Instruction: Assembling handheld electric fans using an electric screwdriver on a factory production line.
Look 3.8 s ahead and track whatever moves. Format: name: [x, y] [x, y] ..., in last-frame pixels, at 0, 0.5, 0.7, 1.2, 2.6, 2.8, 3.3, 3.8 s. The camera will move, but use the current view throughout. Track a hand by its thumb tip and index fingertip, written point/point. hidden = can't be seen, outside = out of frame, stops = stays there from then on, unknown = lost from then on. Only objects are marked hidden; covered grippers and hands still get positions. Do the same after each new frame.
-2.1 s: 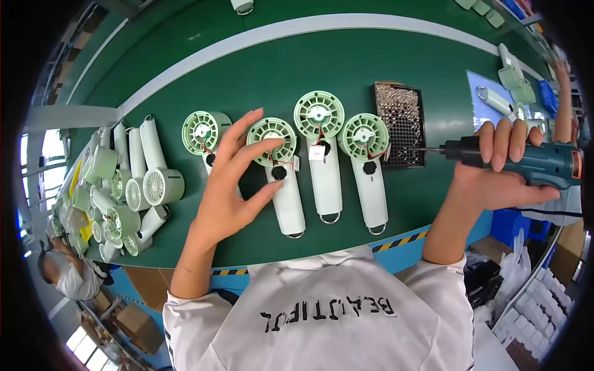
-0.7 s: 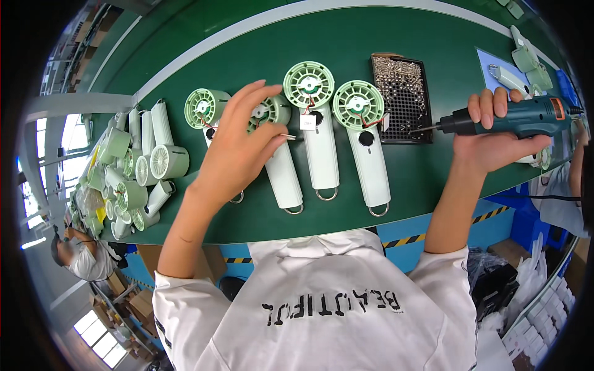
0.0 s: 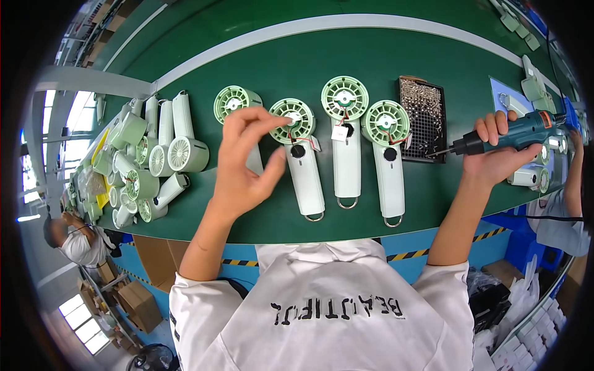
teal electric screwdriver: [509, 134] [509, 132] [510, 129] [495, 173] [451, 230] [418, 207] [422, 178] [416, 189]
mint green handheld fan: [300, 158] [301, 156] [302, 158] [318, 167] [319, 178] stops
left hand: [275, 148]/[285, 125] [285, 142]/[282, 123] [303, 145]/[288, 91] [333, 158]/[314, 113] [331, 168]/[315, 119] [331, 172]/[315, 122] [330, 168]/[313, 120] [317, 174]/[314, 123]
right hand: [540, 149]/[512, 116] [538, 144]/[509, 111] [536, 139]/[509, 98] [490, 281]/[556, 106] [418, 341]/[552, 189] [411, 262]/[446, 188] [455, 133]/[362, 160] [426, 128]/[341, 170]

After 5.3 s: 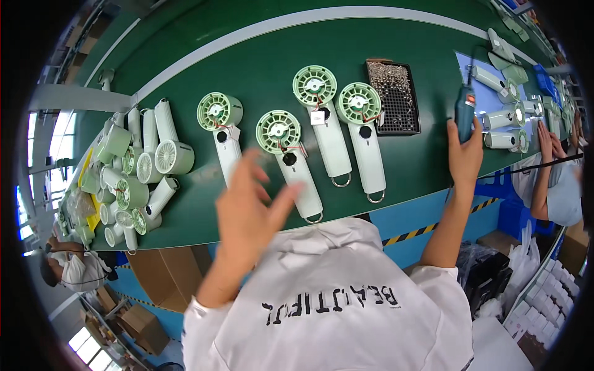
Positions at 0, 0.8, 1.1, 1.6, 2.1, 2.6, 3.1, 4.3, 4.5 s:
teal electric screwdriver: [465, 113] [435, 270] [440, 267] [431, 234] [428, 212] [436, 190] [438, 162] [448, 99] [441, 110]
mint green handheld fan: [291, 165] [255, 141] [270, 137] [257, 138] [256, 134] [254, 120] [239, 107] [286, 47] [329, 33]
left hand: [299, 187]/[259, 153] [254, 176]/[281, 145] [264, 176]/[297, 148] [272, 168]/[288, 141] [274, 164]/[287, 136] [272, 148]/[283, 123] [262, 133]/[262, 110] [305, 66]/[277, 48] [346, 60]/[313, 37]
right hand: [451, 121]/[474, 116] [458, 336]/[514, 256] [461, 338]/[518, 251] [451, 294]/[480, 195] [462, 269]/[475, 164] [469, 241]/[482, 148] [487, 199]/[491, 131] [444, 112]/[463, 98] [397, 72]/[413, 39]

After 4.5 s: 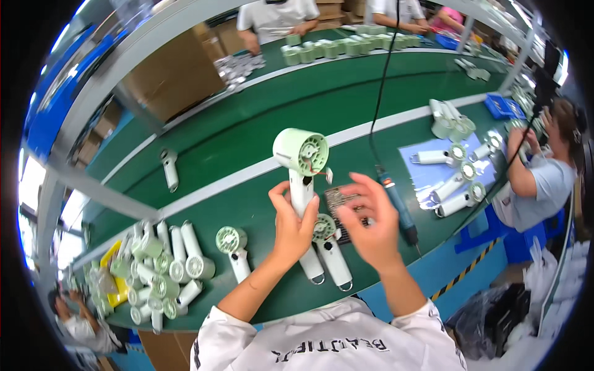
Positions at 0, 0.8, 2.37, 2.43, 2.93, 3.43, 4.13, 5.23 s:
teal electric screwdriver: [397, 206] [397, 206] [397, 206] [397, 206] [397, 206] [397, 206] [397, 206] [384, 240]
mint green handheld fan: [302, 181] [340, 199] [488, 78] [499, 60] outside hidden hidden hidden
mint green handheld fan: [236, 257] [236, 257] [236, 257] [236, 257] [236, 257] [236, 257] [277, 258] [239, 251]
left hand: [314, 200]/[292, 185] [328, 198]/[301, 151] [298, 251]/[301, 236] [286, 255]/[286, 245] [280, 298]/[280, 295] [245, 280]/[243, 279] [284, 257]/[261, 227] [252, 252]/[222, 234]
right hand: [341, 207]/[351, 178] [345, 214]/[352, 190] [484, 99]/[474, 91] [493, 73]/[485, 66] outside/[479, 5] [481, 61]/[476, 59] [397, 236]/[399, 225] [417, 251]/[403, 197]

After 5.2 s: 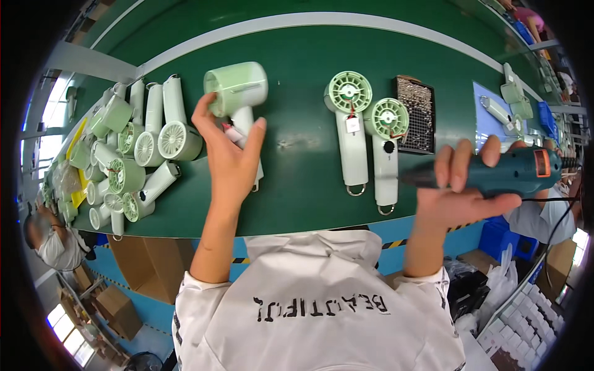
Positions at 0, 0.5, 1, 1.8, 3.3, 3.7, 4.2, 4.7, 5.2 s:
teal electric screwdriver: [487, 173] [408, 103] [475, 144] [468, 156] [464, 181] [424, 119] [427, 127] [397, 96] [311, 112]
mint green handheld fan: [241, 121] [288, 143] [301, 149] [297, 156] [297, 156] [301, 159] [302, 159] [304, 157] [292, 190]
left hand: [263, 125]/[220, 92] [299, 149]/[260, 101] [319, 152]/[306, 97] [325, 174]/[320, 162] [317, 165]/[314, 158] [321, 146]/[315, 135] [324, 142]/[320, 133] [318, 149]/[312, 94] [305, 151]/[300, 118]
right hand: [515, 207]/[515, 133] [427, 145]/[426, 53] [529, 219]/[532, 94] [529, 235]/[533, 91] [496, 279]/[532, 86] [438, 224]/[448, 32] [405, 233]/[423, 35] [334, 132]/[332, 83] [299, 175]/[347, 58]

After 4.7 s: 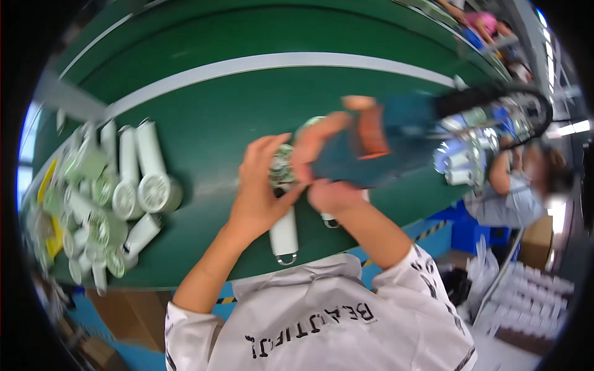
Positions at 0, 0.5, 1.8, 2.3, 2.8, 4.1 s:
teal electric screwdriver: [371, 144] [315, 169] [478, 169] [408, 162] [365, 118] [451, 137]
mint green handheld fan: [282, 199] [272, 231] [302, 205] [302, 204] [303, 206] [292, 204]
left hand: [293, 190]/[284, 139] [278, 192]/[271, 162] [294, 182]/[290, 149] [311, 204]/[297, 154] [311, 203]/[296, 154] [293, 195]/[274, 153]
right hand: [325, 183]/[314, 136] [303, 225]/[333, 118] [498, 213]/[498, 126] [452, 239]/[433, 84] [369, 206]/[346, 54] [470, 164]/[465, 107]

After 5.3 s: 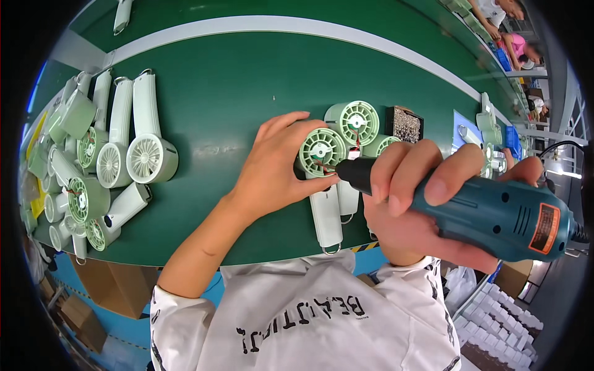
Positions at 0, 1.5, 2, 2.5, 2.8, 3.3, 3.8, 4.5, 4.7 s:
teal electric screwdriver: [464, 204] [505, 207] [357, 153] [364, 66] [307, 90] [210, 82] [234, 120] [391, 224] [416, 220]
mint green handheld fan: [323, 187] [314, 168] [291, 131] [309, 40] [300, 50] stops
mint green handheld fan: [353, 153] [353, 153] [331, 129] [341, 30] [356, 37] stops
mint green handheld fan: [382, 148] [382, 148] [376, 126] [376, 43] [375, 78] stops
mint green handheld fan: [148, 129] [148, 129] [148, 129] [148, 129] [148, 129] [184, 64] [210, 118] [349, 187] [349, 187]
mint green handheld fan: [118, 135] [118, 135] [118, 135] [118, 135] [118, 135] [158, 85] [166, 125] [314, 179] [314, 179]
left hand: [329, 178]/[326, 128] [317, 152]/[297, 84] [329, 165]/[304, 126] [327, 88]/[320, 46] [195, 133]/[163, 95] [205, 114]/[198, 99] [201, 170]/[199, 147] [255, 235]/[224, 200] [132, 230]/[89, 221]
right hand: [494, 281]/[543, 158] [490, 217]/[477, 174] [337, 172]/[365, 142] [347, 84]/[367, 66] [272, 121]/[295, 78] [193, 133]/[202, 90] [225, 185]/[241, 138] [368, 239]/[386, 200] [399, 228]/[408, 187]

